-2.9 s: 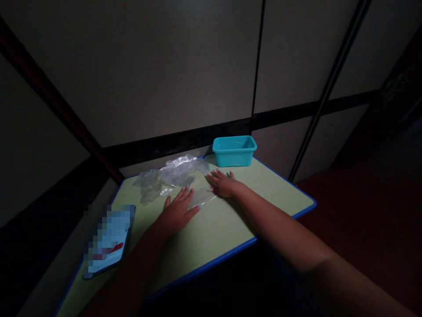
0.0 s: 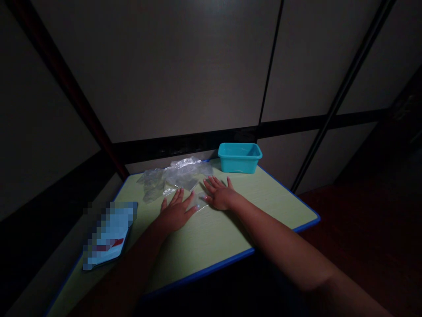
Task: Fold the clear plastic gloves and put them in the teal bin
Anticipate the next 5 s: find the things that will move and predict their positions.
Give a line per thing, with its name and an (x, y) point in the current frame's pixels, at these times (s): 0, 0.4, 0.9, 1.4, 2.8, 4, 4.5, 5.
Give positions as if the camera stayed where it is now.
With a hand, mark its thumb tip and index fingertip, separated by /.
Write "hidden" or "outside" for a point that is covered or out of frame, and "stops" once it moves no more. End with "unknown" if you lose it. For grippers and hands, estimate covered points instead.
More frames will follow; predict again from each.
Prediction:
right hand: (203, 196)/(203, 180) (203, 199)/(202, 185) (224, 182)/(224, 177) unknown

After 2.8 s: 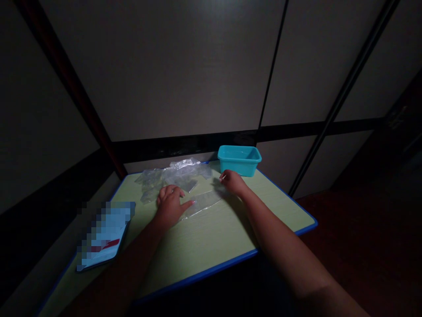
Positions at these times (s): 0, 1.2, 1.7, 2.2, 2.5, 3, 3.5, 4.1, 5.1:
left hand: (191, 201)/(184, 197) (193, 208)/(187, 203) (194, 206)/(189, 204) (195, 207)/(188, 205) (195, 207)/(189, 205) (195, 207)/(189, 204) (195, 208)/(190, 205) (192, 202)/(189, 206) (193, 200)/(193, 203)
right hand: (221, 180)/(221, 180) (222, 186)/(219, 186) (221, 192)/(221, 195) (220, 190)/(222, 195) (219, 188)/(223, 195) (217, 186)/(222, 195) (217, 184)/(221, 194) (216, 185)/(222, 194) (213, 195)/(213, 196)

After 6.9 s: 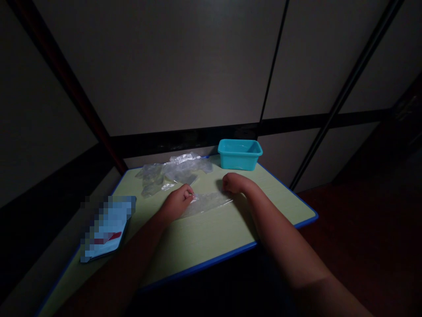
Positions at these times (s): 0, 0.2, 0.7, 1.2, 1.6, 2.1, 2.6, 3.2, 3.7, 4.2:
clear plastic glove: (205, 201) (205, 201) (206, 201) (206, 201) (207, 200) (211, 197) (204, 193) (200, 194) (194, 197) (201, 193)
left hand: (194, 196)/(193, 196) (193, 196)/(194, 195) (193, 196)/(197, 195) (194, 196)/(197, 195) (199, 197)/(200, 192) (209, 219)/(216, 202) (208, 216)/(211, 197) (215, 224)/(217, 203) (222, 224)/(215, 203) (206, 212)/(203, 204)
right hand: (226, 191)/(225, 191) (227, 191)/(225, 190) (230, 191)/(225, 191) (227, 191)/(230, 188) (226, 191)/(233, 184) (222, 185)/(231, 180) (208, 186)/(208, 174) (210, 187)/(212, 175) stops

